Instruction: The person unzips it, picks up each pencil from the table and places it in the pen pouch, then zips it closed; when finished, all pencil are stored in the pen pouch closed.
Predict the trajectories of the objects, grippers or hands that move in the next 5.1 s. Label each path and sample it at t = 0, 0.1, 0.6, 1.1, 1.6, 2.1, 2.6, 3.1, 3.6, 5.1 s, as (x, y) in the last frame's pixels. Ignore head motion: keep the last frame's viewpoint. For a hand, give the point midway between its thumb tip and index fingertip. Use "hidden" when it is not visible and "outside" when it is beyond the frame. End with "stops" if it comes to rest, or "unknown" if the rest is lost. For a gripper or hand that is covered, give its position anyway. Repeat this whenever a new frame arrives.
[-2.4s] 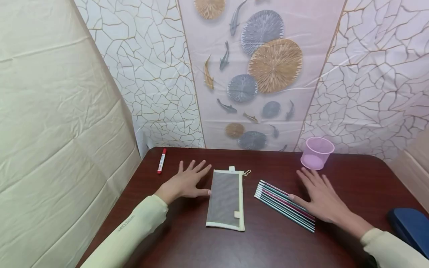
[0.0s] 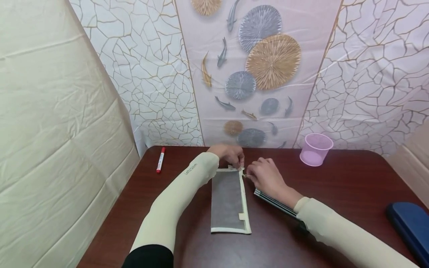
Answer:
mesh zipper pen pouch: (229, 200) (228, 200) (229, 195) (225, 188) (229, 186) (231, 189) (237, 195) (236, 195) (235, 195) (233, 201)
left hand: (244, 168) (244, 168) (243, 164) (239, 156) (243, 155) (245, 156) (250, 159) (252, 158) (250, 183) (250, 194)
right hand: (253, 176) (254, 178) (254, 190) (255, 209) (258, 207) (257, 198) (256, 184) (254, 185) (253, 183) (251, 189)

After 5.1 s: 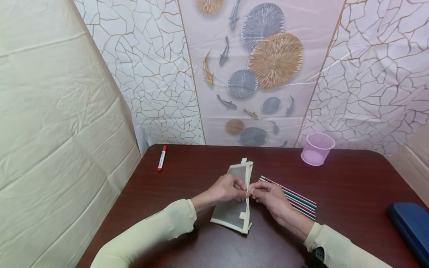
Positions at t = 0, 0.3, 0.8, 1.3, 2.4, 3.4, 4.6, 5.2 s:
left hand: (251, 193) (250, 192) (243, 189) (242, 182) (233, 179) (234, 184) (236, 187) (236, 187)
right hand: (252, 188) (251, 188) (251, 187) (254, 187) (259, 188) (290, 179) (289, 183) (288, 183)

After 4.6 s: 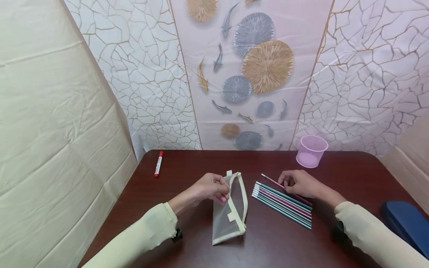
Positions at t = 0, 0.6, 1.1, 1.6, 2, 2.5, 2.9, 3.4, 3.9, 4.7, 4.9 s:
pink striped pencil: (286, 189) (286, 189) (283, 181) (262, 179) (247, 187) (237, 200) (236, 201) (230, 208) (226, 207) stops
right hand: (285, 186) (284, 186) (281, 180) (265, 175) (251, 183) (241, 192) (239, 193) (246, 187) (274, 174) (288, 190) (287, 191)

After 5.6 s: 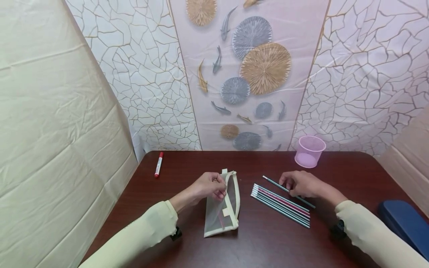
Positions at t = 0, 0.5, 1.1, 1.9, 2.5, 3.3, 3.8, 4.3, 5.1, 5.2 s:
mesh zipper pen pouch: (222, 205) (223, 204) (225, 203) (227, 204) (229, 205) (233, 203) stops
teal striped pencil: (289, 191) (289, 178) (259, 172) (237, 195) (237, 199) (233, 202) hidden hidden hidden hidden
left hand: (229, 187) (228, 186) (232, 186) (236, 186) (238, 186) (237, 184) (231, 181) stops
right hand: (289, 189) (287, 178) (262, 167) (242, 190) (241, 192) (244, 190) (270, 176) (284, 186) (282, 192) (282, 192)

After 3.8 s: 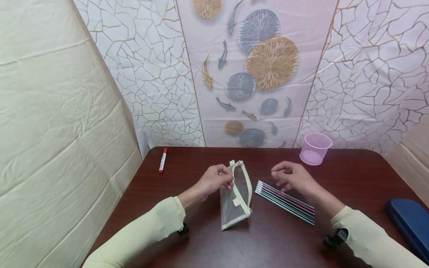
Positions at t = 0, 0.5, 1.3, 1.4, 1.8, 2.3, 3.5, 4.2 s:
teal striped pencil: (286, 194) (286, 194) (289, 193) (290, 192) (291, 193) (290, 192) (269, 175) (245, 187)
right hand: (275, 173) (289, 183) (287, 189) (287, 189) (289, 190) (288, 191) (268, 170) (247, 182)

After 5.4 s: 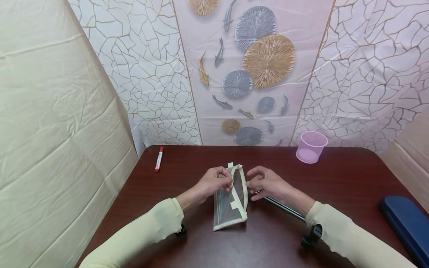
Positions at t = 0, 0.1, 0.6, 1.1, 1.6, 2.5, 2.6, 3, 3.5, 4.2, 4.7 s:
pink striped pencil: (283, 194) (283, 194) (283, 194) (283, 194) (287, 195) (291, 193) (291, 192) (286, 187) (262, 179) (245, 186) (240, 195)
right hand: (251, 179) (255, 177) (274, 174) (276, 186) (279, 185) (280, 186) (280, 186) (277, 179) (260, 167) (249, 175) (246, 181)

